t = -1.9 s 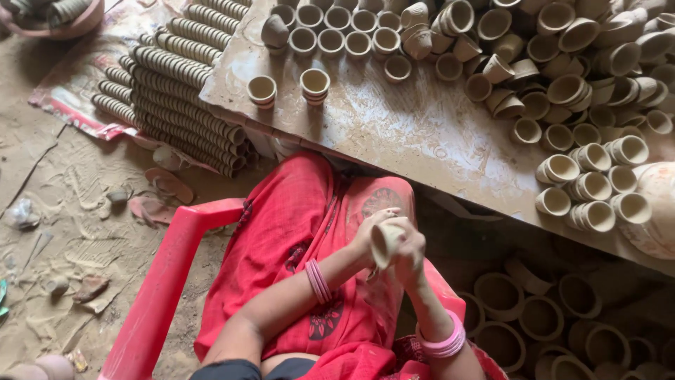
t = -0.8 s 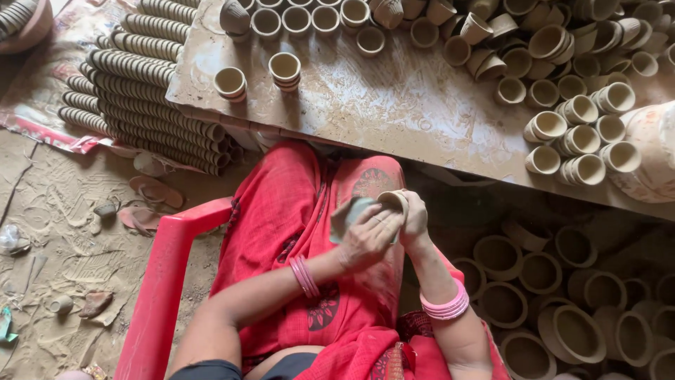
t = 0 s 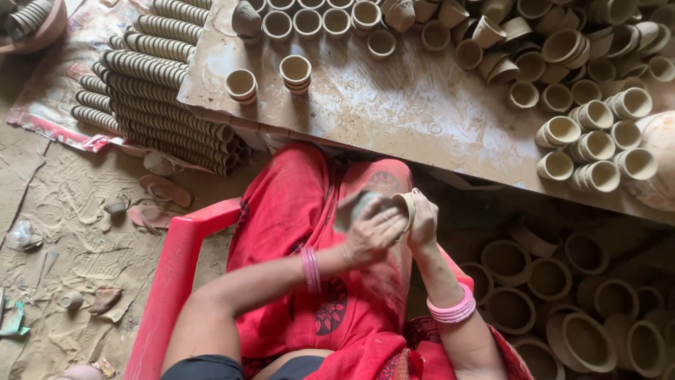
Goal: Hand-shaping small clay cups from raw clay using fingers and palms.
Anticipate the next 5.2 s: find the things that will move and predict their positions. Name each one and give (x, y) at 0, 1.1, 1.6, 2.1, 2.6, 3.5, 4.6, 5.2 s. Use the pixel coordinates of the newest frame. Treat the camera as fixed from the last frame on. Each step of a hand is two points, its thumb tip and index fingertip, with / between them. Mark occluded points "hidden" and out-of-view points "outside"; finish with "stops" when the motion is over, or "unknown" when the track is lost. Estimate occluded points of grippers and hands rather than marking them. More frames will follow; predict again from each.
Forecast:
small clay cup: (405, 211) (411, 206) (412, 208) (410, 214) (423, 213) (412, 205) (407, 215) (409, 211)
grey-green sandpaper piece: (358, 210) (358, 189) (398, 223) (367, 217) (408, 225) (370, 222) (360, 219) (403, 227)
left hand: (395, 233)/(407, 218) (391, 225)/(405, 211) (413, 233)/(420, 223) (405, 240)/(414, 228) (413, 238)/(425, 222) (405, 235)/(413, 221) (397, 240)/(408, 225) (411, 236)/(419, 223)
right hand: (420, 192)/(401, 199) (418, 185)/(400, 193) (437, 194)/(416, 193) (418, 203)/(408, 200) (435, 205)/(420, 199) (429, 192)/(409, 196) (415, 201)/(407, 203) (424, 200)/(406, 201)

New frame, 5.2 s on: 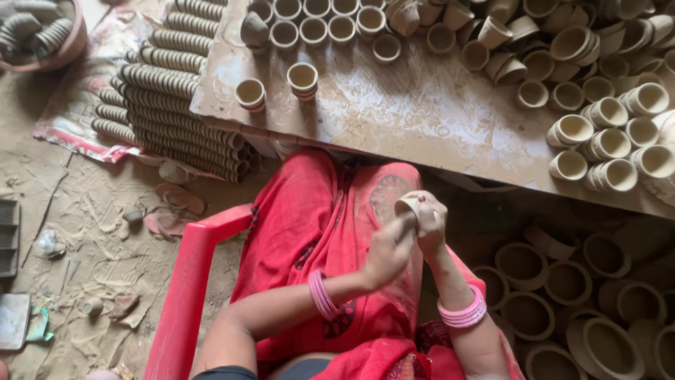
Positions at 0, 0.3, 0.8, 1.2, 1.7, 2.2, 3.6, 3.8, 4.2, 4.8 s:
small clay cup: (409, 209) (413, 212) (440, 215) (449, 207) (450, 192) (412, 210) (415, 213) (422, 212) (419, 212) (423, 207)
grey-green sandpaper piece: (404, 225) (365, 189) (379, 206) (356, 203) (343, 191) (380, 197) (374, 205) (365, 203) (374, 201) (381, 204)
left hand: (412, 233)/(419, 220) (393, 227)/(413, 215) (376, 201)/(388, 180) (348, 188)/(360, 176) (346, 185)/(350, 167) (363, 187)/(376, 169) (361, 198)/(383, 188) (361, 202)/(377, 187) (373, 214)/(383, 188) (380, 223)/(390, 194)
right hand: (424, 198)/(407, 199) (423, 192)/(403, 203) (464, 198)/(437, 199) (472, 194)/(441, 192) (449, 195)/(452, 182) (408, 214)/(412, 198) (400, 217)/(428, 194) (406, 215)/(435, 194) (406, 216)/(428, 187) (421, 226)/(431, 193)

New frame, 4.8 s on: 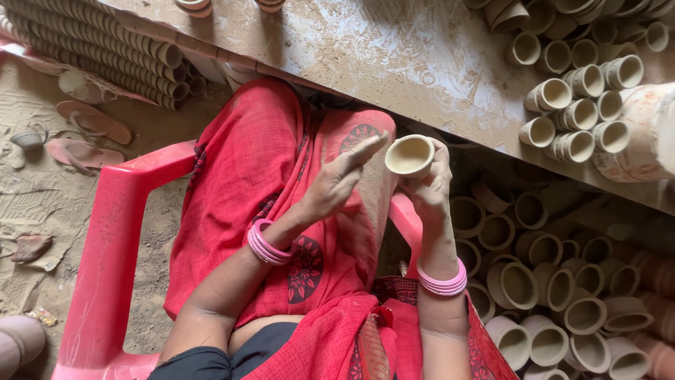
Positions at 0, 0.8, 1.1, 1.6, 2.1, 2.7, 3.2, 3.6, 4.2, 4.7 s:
small clay cup: (409, 157) (422, 171) (414, 171) (411, 165) (403, 168) (402, 174) (398, 170) (388, 165) (388, 162) (390, 154)
grey-green sandpaper piece: (364, 151) (355, 150) (355, 149) (350, 150) (353, 147) (341, 167) (339, 154) (329, 156) (329, 152) (330, 147)
left hand: (360, 172)/(377, 140) (352, 164)/(367, 138) (350, 166)/(365, 135) (348, 162)/(362, 132) (346, 165)/(360, 131) (390, 197)/(405, 175) (382, 185)/(399, 170) (374, 188)/(384, 181) (371, 184)/(385, 179) (370, 180)/(390, 172)
right hand: (406, 180)/(418, 141) (449, 152)/(409, 152) (444, 153)/(405, 150) (441, 151)/(397, 145) (433, 146)/(392, 156) (418, 153)/(397, 158) (414, 152)/(391, 150) (407, 141)/(386, 157) (408, 140)/(384, 153) (411, 136)/(386, 146)

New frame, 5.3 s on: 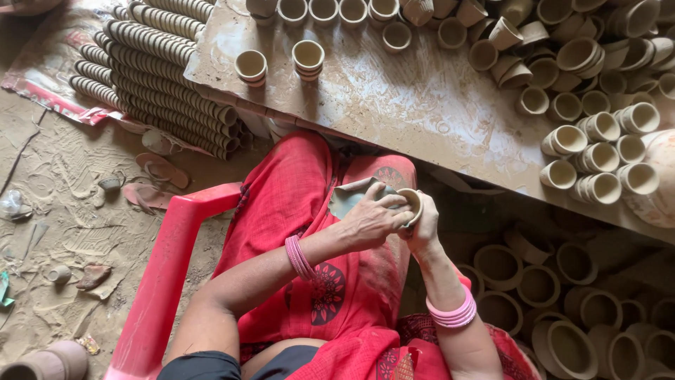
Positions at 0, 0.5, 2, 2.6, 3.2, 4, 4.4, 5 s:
small clay cup: (408, 208) (409, 214) (412, 220) (434, 222) (417, 217) (421, 215) (422, 215) (416, 218)
grey-green sandpaper piece: (354, 197) (355, 202) (347, 212) (349, 199) (348, 205) (350, 208) (350, 208) (356, 212)
left hand: (391, 227)/(410, 219) (390, 230)/(408, 222) (380, 230)/(394, 207) (346, 216)/(361, 190) (349, 214)/(361, 192) (350, 215)/(361, 196) (351, 217)/(363, 196) (356, 223)/(367, 201)
right hand: (423, 193)/(405, 203) (424, 198)/(404, 203) (433, 204)/(407, 203) (452, 211)/(413, 214) (444, 199)/(408, 198) (445, 199)/(413, 199) (443, 196)/(408, 199) (440, 204)/(414, 201)

